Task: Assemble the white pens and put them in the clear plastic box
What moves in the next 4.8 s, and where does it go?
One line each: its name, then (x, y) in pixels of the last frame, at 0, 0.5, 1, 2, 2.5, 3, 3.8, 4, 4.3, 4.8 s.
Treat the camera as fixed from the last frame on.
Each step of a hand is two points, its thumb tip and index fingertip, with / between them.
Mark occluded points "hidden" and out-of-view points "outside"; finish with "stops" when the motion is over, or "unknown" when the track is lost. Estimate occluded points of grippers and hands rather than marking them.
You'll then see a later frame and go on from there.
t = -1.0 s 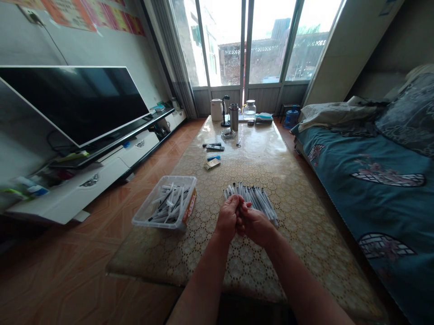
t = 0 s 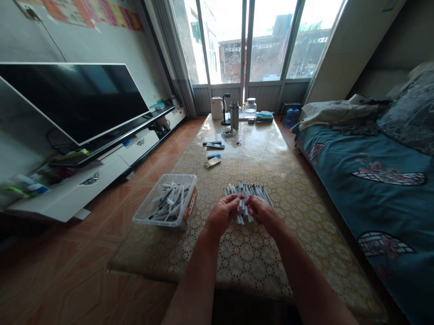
white pen: (239, 201) (235, 207) (235, 199) (230, 198) (229, 198) (229, 197) (229, 197) (228, 197) (228, 197) (224, 195)
left hand: (239, 199)/(242, 199) (244, 206)/(246, 202) (244, 197)/(245, 199) (235, 194)/(237, 199) (235, 194)/(236, 198) (234, 193)/(236, 198) (234, 193)/(236, 199) (233, 193)/(235, 198) (233, 193)/(234, 198) (228, 191)/(229, 197)
right hand: (248, 197)/(247, 206) (253, 194)/(258, 211) (251, 195)/(254, 209) (247, 198)/(246, 206) (246, 200)/(246, 207) (246, 199)/(247, 210) (246, 199)/(245, 208) (242, 202)/(244, 205) (244, 200)/(244, 209) (241, 203)/(241, 211)

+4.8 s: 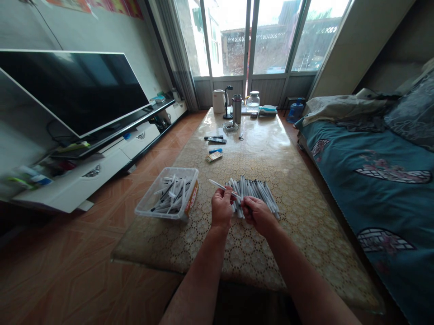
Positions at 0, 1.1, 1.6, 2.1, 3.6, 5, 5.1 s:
white pen: (227, 190) (235, 209) (242, 212) (185, 183) hidden hidden hidden
left hand: (231, 185)/(232, 191) (236, 197)/(237, 196) (240, 198)/(244, 197) (193, 179)/(195, 183) (241, 195)/(241, 202) (191, 177)/(184, 171) (210, 177)/(210, 174)
right hand: (243, 197)/(243, 205) (257, 209)/(251, 205) (249, 201)/(245, 193) (256, 206)/(253, 208) (238, 212)/(238, 211) (258, 201)/(256, 196) (256, 202)/(251, 192)

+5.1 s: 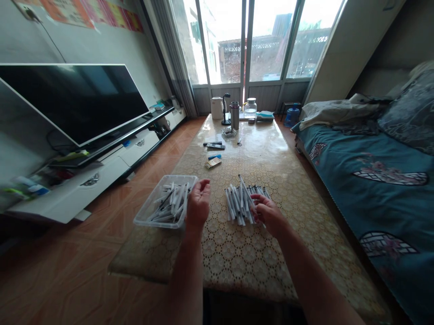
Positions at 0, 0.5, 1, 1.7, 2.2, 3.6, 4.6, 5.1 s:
white pen: (248, 197) (241, 197) (236, 196) (237, 196) (235, 194) (235, 198) (232, 199) (230, 201)
left hand: (209, 184)/(210, 181) (247, 199)/(252, 205) (241, 197)/(245, 205) (244, 197)/(248, 205) (237, 194)/(240, 201) (242, 198)/(243, 199) (237, 196)/(237, 201) (234, 197)/(234, 202)
right hand: (255, 209)/(251, 199) (247, 212)/(245, 213) (241, 205)/(242, 212) (242, 203)/(242, 212) (239, 207)/(236, 212) (252, 198)/(254, 214) (247, 202)/(248, 212) (245, 204)/(246, 215)

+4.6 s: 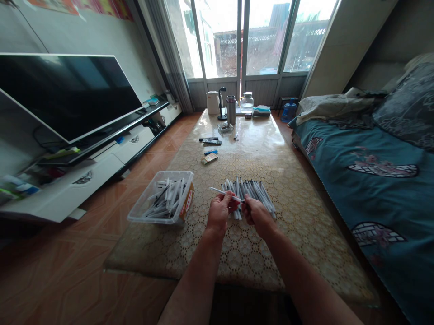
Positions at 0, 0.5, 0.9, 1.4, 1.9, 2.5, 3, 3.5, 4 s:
white pen: (228, 194) (225, 195) (227, 198) (226, 197) (227, 197) (221, 202) (239, 220) (236, 220) (180, 183)
left hand: (233, 191)/(233, 196) (230, 191)/(230, 197) (229, 194)/(230, 197) (228, 195)/(230, 196) (230, 194)/(227, 192) (224, 197)/(224, 195) (241, 207)/(244, 206) (237, 206)/(238, 206) (186, 184)/(188, 183)
right hand: (243, 196)/(244, 206) (240, 198)/(242, 209) (240, 199)/(241, 210) (239, 201)/(241, 208) (239, 203)/(239, 206) (252, 209)/(258, 214) (248, 212)/(244, 206) (244, 208)/(240, 207) (268, 201)/(268, 196)

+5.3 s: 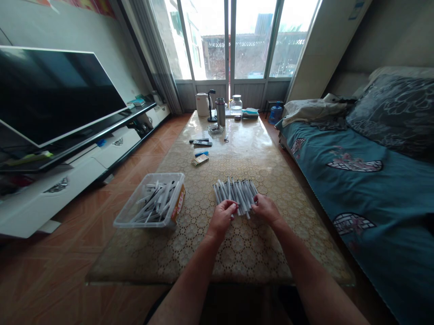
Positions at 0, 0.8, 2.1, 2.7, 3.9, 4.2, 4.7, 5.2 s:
white pen: hidden hidden (232, 203) (231, 205) (230, 214) (228, 212) (230, 199) (230, 208)
left hand: (237, 205)/(237, 206) (231, 206)/(228, 201) (235, 197)/(238, 205) (225, 192)/(228, 198) (237, 205)/(237, 202) (236, 206)/(239, 204) (232, 198)/(235, 199) (231, 206)/(233, 207)
right hand: (254, 205)/(254, 203) (248, 210)/(248, 210) (232, 204)/(233, 212) (269, 198)/(270, 196) (255, 194)/(255, 205) (245, 197)/(252, 212) (246, 195)/(251, 208) (243, 202)/(246, 211)

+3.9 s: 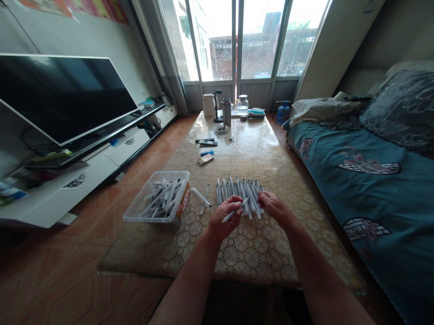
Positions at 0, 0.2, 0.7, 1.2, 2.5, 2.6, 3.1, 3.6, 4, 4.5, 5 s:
white pen: (234, 212) (232, 211) (234, 198) (234, 206) (231, 192) (231, 191) (229, 193) (229, 194) (229, 193) (228, 191) (216, 194)
left hand: (241, 204)/(240, 201) (240, 205)/(243, 203) (236, 197)/(239, 198) (234, 205)/(237, 206) (232, 190)/(232, 191) (232, 190)/(232, 191) (230, 193)/(229, 192) (229, 194)/(229, 193) (228, 193)/(228, 192) (228, 193)/(228, 191) (218, 193)/(217, 191)
right hand: (259, 193)/(259, 204) (249, 196)/(256, 212) (250, 194)/(255, 208) (247, 201)/(250, 211) (245, 189)/(246, 200) (244, 189)/(246, 199) (242, 193)/(244, 196) unknown

